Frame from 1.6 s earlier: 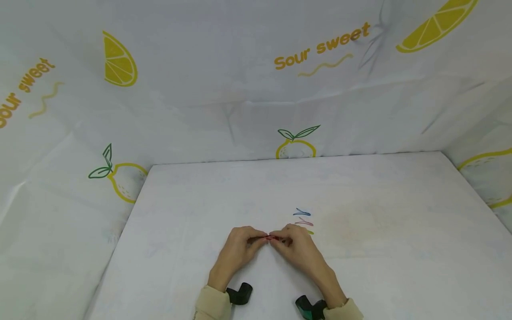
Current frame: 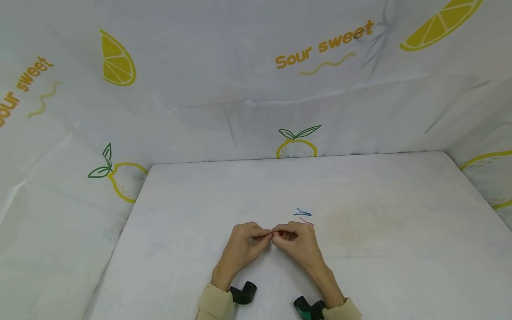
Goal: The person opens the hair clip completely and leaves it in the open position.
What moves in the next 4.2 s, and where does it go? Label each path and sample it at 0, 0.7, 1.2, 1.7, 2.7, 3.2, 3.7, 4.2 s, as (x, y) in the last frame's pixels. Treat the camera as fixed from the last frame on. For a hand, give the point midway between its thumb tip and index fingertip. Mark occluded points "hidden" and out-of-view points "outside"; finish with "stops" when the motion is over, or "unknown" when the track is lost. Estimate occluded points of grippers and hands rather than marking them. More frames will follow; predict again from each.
red snap hair clip: (273, 233) (275, 227) (276, 227) (276, 227) (276, 225) (277, 224) (278, 220) (280, 215)
left hand: (278, 236) (280, 230) (280, 230) (280, 230) (280, 230) (281, 229) (278, 226) (280, 221)
right hand: (280, 236) (282, 230) (282, 230) (283, 231) (284, 226) (285, 229) (288, 226) (291, 220)

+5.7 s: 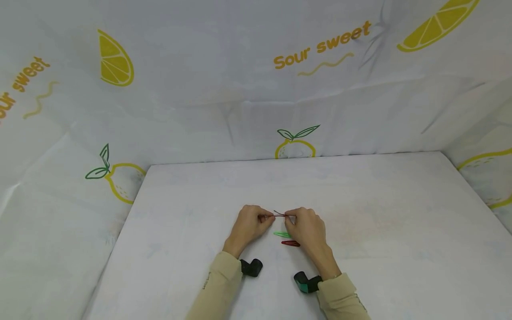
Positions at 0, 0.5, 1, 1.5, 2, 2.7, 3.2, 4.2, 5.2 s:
left hand: (280, 218) (279, 218) (279, 217) (274, 222) (278, 230) (287, 236) (286, 235) (282, 234) (282, 233)

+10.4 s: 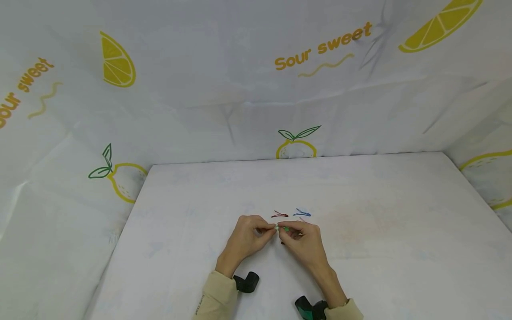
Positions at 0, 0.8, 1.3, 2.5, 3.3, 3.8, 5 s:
left hand: (282, 230) (280, 228) (282, 228) (281, 225) (283, 226) (288, 236) (295, 245)
right hand: (285, 230) (290, 228) (294, 227) (295, 225) (295, 227) (294, 240) (295, 246)

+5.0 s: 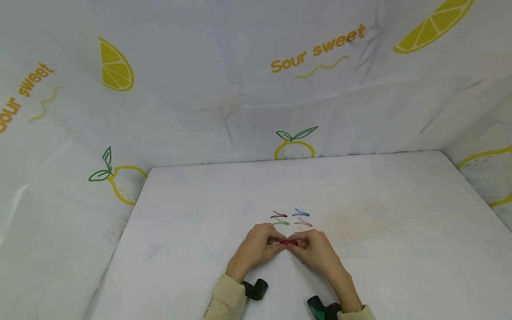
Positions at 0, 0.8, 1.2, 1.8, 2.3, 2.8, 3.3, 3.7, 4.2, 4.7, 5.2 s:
red snap hair clip: (289, 243) (286, 234) (285, 231) (284, 229) (284, 230) (283, 232) (284, 233) (285, 233) (284, 234) (284, 233) (283, 228)
left hand: (293, 245) (289, 235) (289, 233) (287, 233) (287, 233) (287, 236) (287, 235) (287, 235) (288, 237) (286, 235) (286, 232)
right hand: (293, 246) (290, 237) (289, 236) (288, 234) (290, 231) (289, 234) (291, 235) (291, 235) (291, 236) (290, 235) (291, 230)

